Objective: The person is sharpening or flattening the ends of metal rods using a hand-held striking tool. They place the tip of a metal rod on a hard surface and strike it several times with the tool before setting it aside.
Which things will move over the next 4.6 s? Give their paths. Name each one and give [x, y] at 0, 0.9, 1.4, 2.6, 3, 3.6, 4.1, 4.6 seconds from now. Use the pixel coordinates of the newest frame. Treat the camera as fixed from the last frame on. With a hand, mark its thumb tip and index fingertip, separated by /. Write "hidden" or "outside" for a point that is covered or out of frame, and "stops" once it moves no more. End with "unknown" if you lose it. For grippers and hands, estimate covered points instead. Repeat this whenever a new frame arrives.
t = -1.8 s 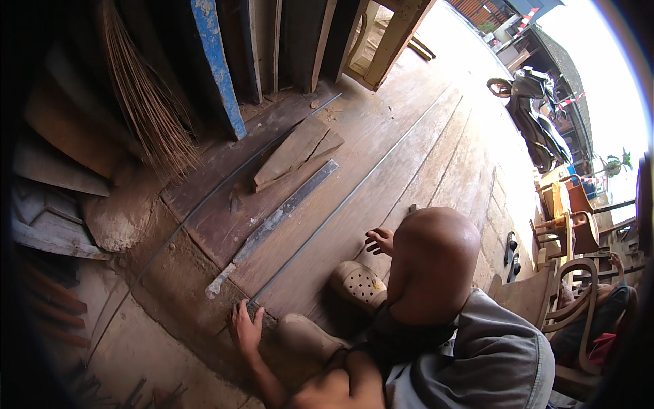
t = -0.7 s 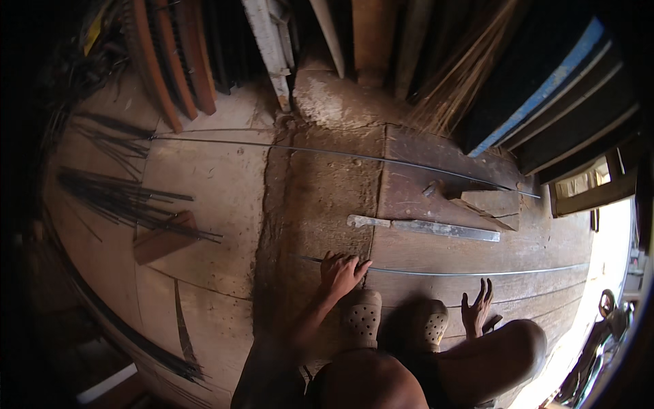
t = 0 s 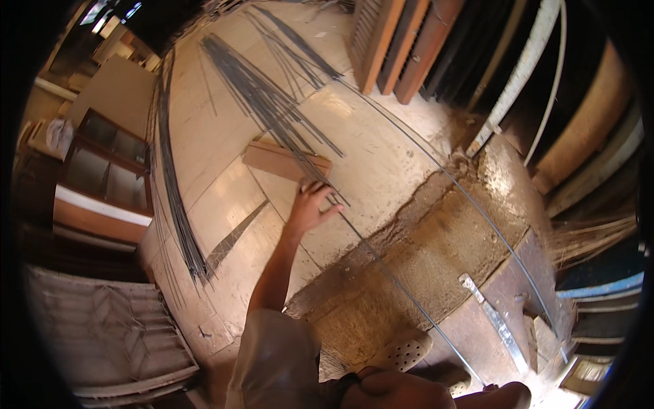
thin metal rod: [460, 188] [460, 188] [460, 188] [502, 235] [497, 239] [494, 325] [483, 365] [480, 372]
left hand: [340, 207]/[332, 193] [430, 328]/[440, 312] [429, 309]/[428, 297] [414, 320]/[414, 307] [397, 307]/[396, 299] [426, 253]/[427, 231] [407, 249]/[399, 235] [431, 339]/[433, 330]
right hand: [488, 389]/[490, 390] [480, 360]/[485, 353] [493, 381]/[495, 376] [511, 260]/[518, 251] [514, 275]/[522, 266] [482, 327]/[489, 330] [484, 385]/[494, 392] [483, 400]/[500, 403]

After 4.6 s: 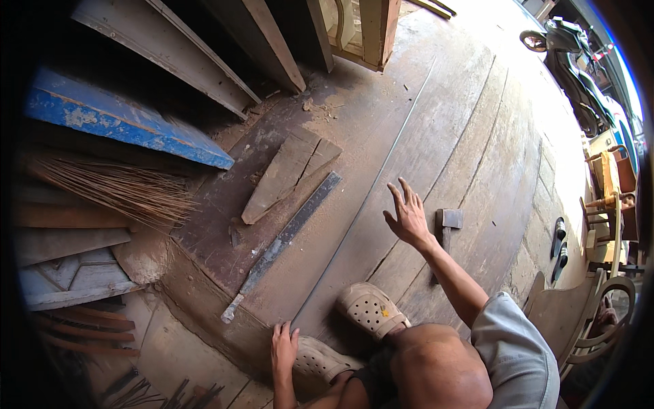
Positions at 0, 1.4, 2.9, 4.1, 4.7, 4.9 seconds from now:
thin metal rod: [341, 241] [360, 237] [351, 221] [341, 253] [346, 240] [349, 237]
left hand: [296, 330]/[289, 324] [277, 364]/[269, 362] [330, 292]/[316, 280] [284, 343]/[282, 343] [318, 299]/[312, 289] [315, 293]/[313, 289]
right hand: [387, 214]/[393, 184] [368, 231]/[378, 208] [434, 255]/[449, 242] [441, 242]/[460, 230] stops

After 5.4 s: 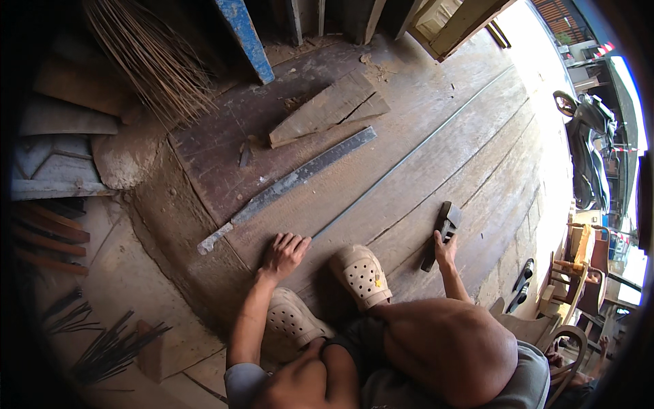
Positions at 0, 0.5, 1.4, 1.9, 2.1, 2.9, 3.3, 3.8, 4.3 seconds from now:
short-handled hatchet: [445, 225] [440, 221] [444, 216] [444, 179] [423, 169] [418, 182] [434, 182] [430, 172] [433, 186]
right hand: [435, 231]/[445, 233] [439, 218]/[434, 220] [432, 225]/[436, 227] [430, 189]/[435, 186] [422, 186]/[429, 183] [416, 197]/[424, 193] [425, 193]/[436, 180] [423, 186]/[429, 186] [423, 198]/[426, 203]

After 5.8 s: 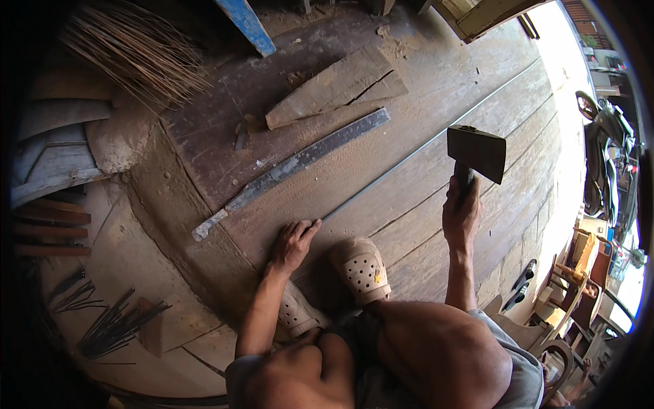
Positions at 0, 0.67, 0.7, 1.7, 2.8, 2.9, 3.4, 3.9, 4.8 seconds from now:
thin metal rod: [372, 182] [372, 183] [372, 183] [378, 180] [376, 181] [375, 183] [373, 183] [377, 179] [395, 162]
short-handled hatchet: [470, 166] [427, 176] [432, 181] [502, 162] [517, 124] [514, 124] [509, 126] [527, 121] [465, 165]
right hand: [454, 181]/[466, 171] [424, 194]/[434, 190] [425, 195]/[434, 191] [486, 168]/[485, 171] [501, 127]/[501, 135] [499, 128]/[499, 136] [492, 127]/[495, 135] [513, 122]/[510, 129] [456, 177]/[459, 184]

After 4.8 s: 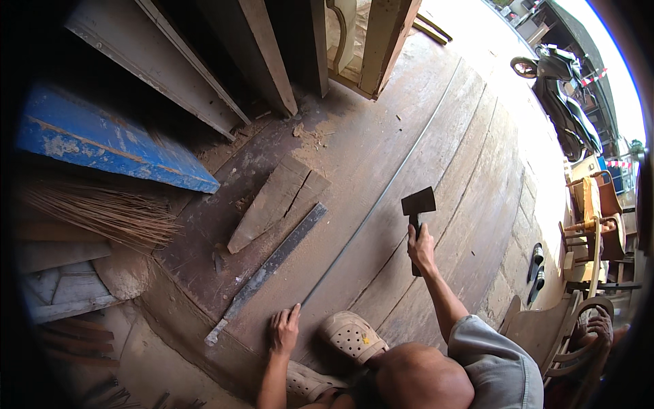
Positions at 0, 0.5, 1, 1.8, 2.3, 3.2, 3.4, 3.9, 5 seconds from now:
thin metal rod: [353, 237] [331, 248] [324, 265] [342, 256] [343, 258] [338, 275] [341, 275] [351, 260] [348, 259]
short-handled hatchet: [416, 212] [411, 256] [418, 253] [445, 184] [425, 167] [415, 268] [420, 266] [416, 266] [413, 266]
left hand: [297, 317]/[298, 306] [260, 343]/[255, 341] [255, 363]/[243, 358] [258, 368]/[256, 371] [258, 373]/[254, 375] [233, 392]/[227, 387] [247, 392]/[241, 387] [262, 374]/[254, 375] [262, 371]/[256, 374]
right hand: [411, 226]/[418, 230] [406, 270]/[414, 274] [412, 268]/[419, 270] [430, 199]/[434, 201] [413, 181]/[421, 185] [409, 283]/[417, 282] [412, 282]/[421, 278] [409, 281]/[419, 280] [408, 281]/[415, 282]

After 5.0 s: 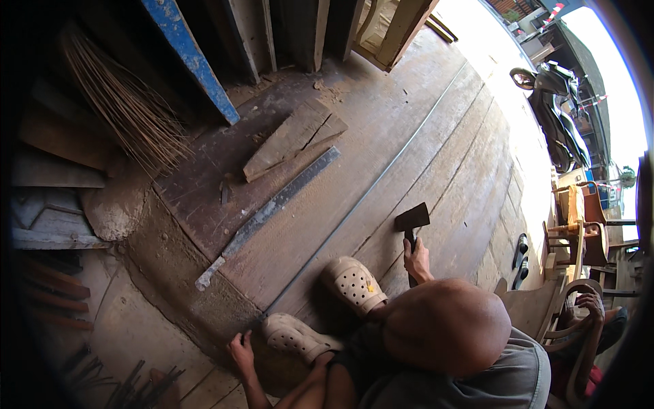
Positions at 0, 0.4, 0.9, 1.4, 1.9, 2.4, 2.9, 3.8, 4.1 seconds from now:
thin metal rod: [347, 216] [337, 225] [337, 227] [341, 217] stops
short-handled hatchet: [411, 226] [428, 162] [415, 146] [412, 179] [401, 230] [403, 229] [404, 230] [409, 189] [403, 229]
left hand: [250, 332]/[242, 337] [244, 334]/[237, 344] [240, 340]/[233, 349] [228, 350]/[223, 358] [243, 337]/[238, 338] [223, 359]/[222, 363] [242, 338]/[236, 345] [243, 344]/[238, 346] [246, 344]/[242, 341]
right hand: [406, 240]/[412, 242] [418, 174]/[424, 176] [414, 159]/[420, 163] [408, 196]/[416, 197] [399, 246]/[407, 245] [399, 245]/[407, 244] [400, 245]/[409, 243] [406, 205]/[412, 209] [402, 242]/[409, 243]

